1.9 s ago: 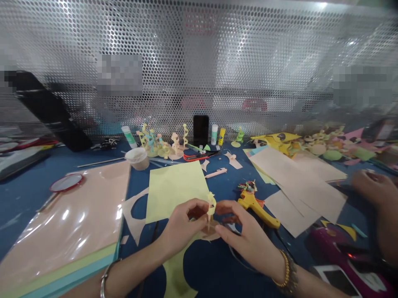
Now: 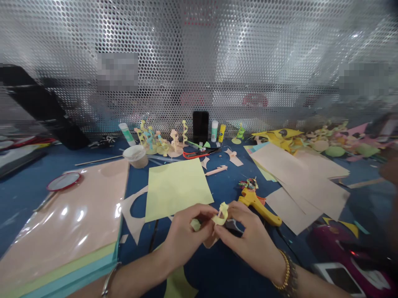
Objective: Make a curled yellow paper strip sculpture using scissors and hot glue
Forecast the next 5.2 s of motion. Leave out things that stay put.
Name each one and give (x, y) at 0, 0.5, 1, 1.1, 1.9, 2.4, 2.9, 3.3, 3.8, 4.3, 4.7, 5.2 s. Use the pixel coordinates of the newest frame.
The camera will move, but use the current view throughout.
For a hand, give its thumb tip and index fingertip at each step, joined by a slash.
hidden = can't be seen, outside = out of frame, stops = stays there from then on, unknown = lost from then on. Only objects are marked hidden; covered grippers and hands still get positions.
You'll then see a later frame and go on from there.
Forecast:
curled yellow paper strip sculpture on pink base: (219, 221) (219, 219) (220, 218) (220, 218) (218, 221) (220, 216) (216, 213) (217, 211) (217, 209) (217, 210) (215, 209) (217, 214)
left hand: (210, 222)/(217, 216) (209, 222)/(216, 215) (212, 222)/(217, 211) (212, 222)/(217, 212) (213, 215)/(218, 209) (216, 229)/(220, 209) (211, 221)/(214, 205) (211, 219)/(216, 206) (211, 219)/(215, 207) (214, 219)/(216, 208) (212, 219)/(213, 209) (211, 221)/(216, 212)
right hand: (219, 225)/(220, 229) (222, 221)/(225, 224) (223, 218)/(226, 223) (223, 218)/(227, 223) (220, 226)/(222, 231) (221, 217)/(224, 223) (217, 214)/(218, 219) (218, 211)/(223, 217) (219, 210)/(222, 216) (218, 212)/(223, 216) (220, 211)/(222, 209) (223, 203)/(217, 201)

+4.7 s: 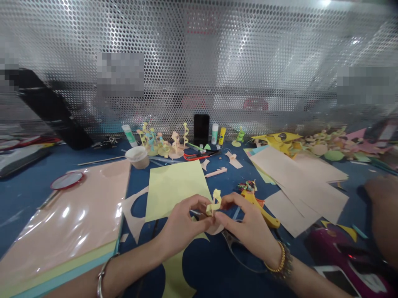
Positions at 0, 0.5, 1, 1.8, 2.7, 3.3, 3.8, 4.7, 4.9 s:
curled yellow paper strip sculpture on pink base: (214, 209) (216, 214) (209, 208) (152, 143) (155, 146) (154, 143) (149, 143) stops
left hand: (210, 219)/(212, 210) (210, 221)/(215, 212) (210, 213)/(205, 204) (157, 150)/(150, 145) (160, 150)/(157, 146) (161, 147)/(157, 144) (161, 152)/(158, 147) (180, 158)/(178, 152) (180, 158)/(179, 153)
right hand: (219, 211)/(220, 210) (222, 204)/(216, 202) (219, 212)/(216, 211) (242, 237)/(235, 240) (241, 233)/(237, 239) stops

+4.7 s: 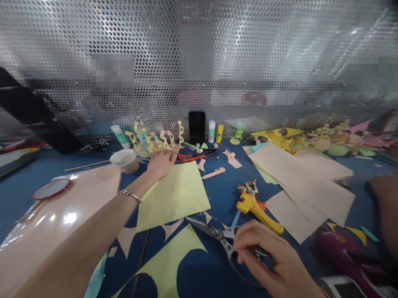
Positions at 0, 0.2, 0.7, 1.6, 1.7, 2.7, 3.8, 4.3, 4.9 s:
metal scissors: (224, 238) (224, 238) (224, 238) (224, 238) (224, 238) (224, 238) (224, 238) (237, 220) (235, 160)
left hand: (175, 159)/(174, 153) (175, 159)/(175, 153) (175, 160)/(174, 154) (157, 184)/(168, 184) (154, 185)/(163, 190) (167, 221)/(171, 207) (165, 219)/(171, 208) stops
right hand: (243, 247)/(239, 258) (243, 248)/(239, 258) (243, 247)/(238, 257) (241, 247)/(235, 254) (241, 245)/(235, 253) (238, 251)/(225, 239) (242, 251)/(225, 239) (251, 232)/(241, 216) (236, 160)/(239, 156)

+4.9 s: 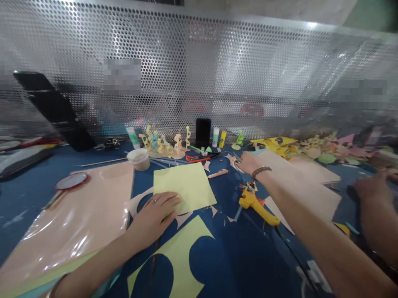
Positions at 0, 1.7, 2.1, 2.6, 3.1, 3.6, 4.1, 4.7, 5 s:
uncut yellow paper sheet: (183, 187) (209, 169) (228, 164) (251, 175) (272, 220) (255, 267) (256, 266) stops
left hand: (174, 211)/(182, 201) (158, 188)/(162, 183) (173, 218)/(172, 214) (179, 255)/(178, 235) (175, 251)/(179, 241) (176, 250)/(180, 239) (174, 251)/(180, 232) (174, 252)/(183, 234) (175, 254)/(183, 237)
right hand: (238, 162)/(241, 159) (227, 155)/(227, 151) (253, 162)/(255, 157) (283, 173)/(288, 168) (292, 200)/(288, 194) (275, 244)/(268, 235) (277, 245)/(271, 237) (276, 243)/(269, 237) (277, 241)/(271, 235)

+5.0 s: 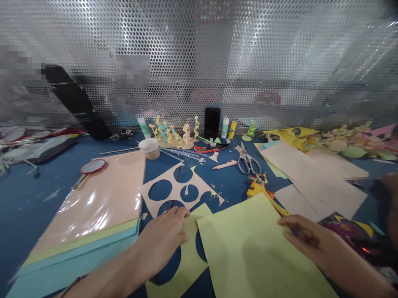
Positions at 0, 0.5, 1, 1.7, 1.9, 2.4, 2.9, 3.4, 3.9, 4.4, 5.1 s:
uncut yellow paper sheet: (259, 251) (251, 258) stops
right hand: (284, 232)/(278, 226) (287, 224)/(283, 217) (275, 226)/(273, 222) (216, 237)/(212, 234) (205, 228)/(201, 219) (203, 218)/(198, 212) (202, 218)/(197, 212) (202, 217)/(198, 213) (204, 217)/(197, 213) (197, 219)/(196, 213) (200, 218)/(192, 212)

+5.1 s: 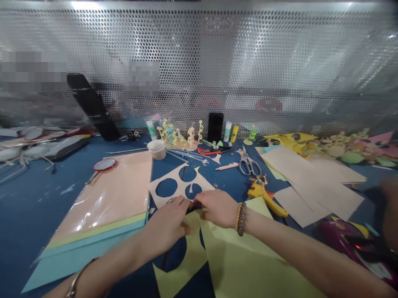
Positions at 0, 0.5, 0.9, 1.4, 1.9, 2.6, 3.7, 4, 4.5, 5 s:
yellow paper with circular cutouts: (192, 245) (172, 186) (181, 182) (177, 182) (181, 181) (190, 179) (185, 187) stops
pink paper with circular cutouts: (182, 185) (188, 183) (192, 187) (187, 191) (187, 194) (206, 184) (208, 190) stops
small pink paper scrap: (216, 159) (216, 159) (216, 159) (216, 159) (216, 159) (216, 159) (216, 159) (216, 160) (216, 161) (199, 172)
left hand: (188, 226)/(195, 211) (164, 175)/(158, 183) (176, 183)/(169, 170) (172, 185)/(163, 170) (169, 184)/(157, 167) (179, 175)/(174, 160) (175, 183)/(178, 175) (175, 185)/(179, 178) stops
right hand: (204, 214)/(196, 208) (209, 192)/(206, 183) (206, 175)/(207, 169) (199, 174)/(198, 171) (193, 183)/(194, 187) (207, 187)/(207, 193) (223, 159)/(223, 157) (216, 157)/(217, 156) (215, 158)/(216, 157) (199, 171)/(199, 171)

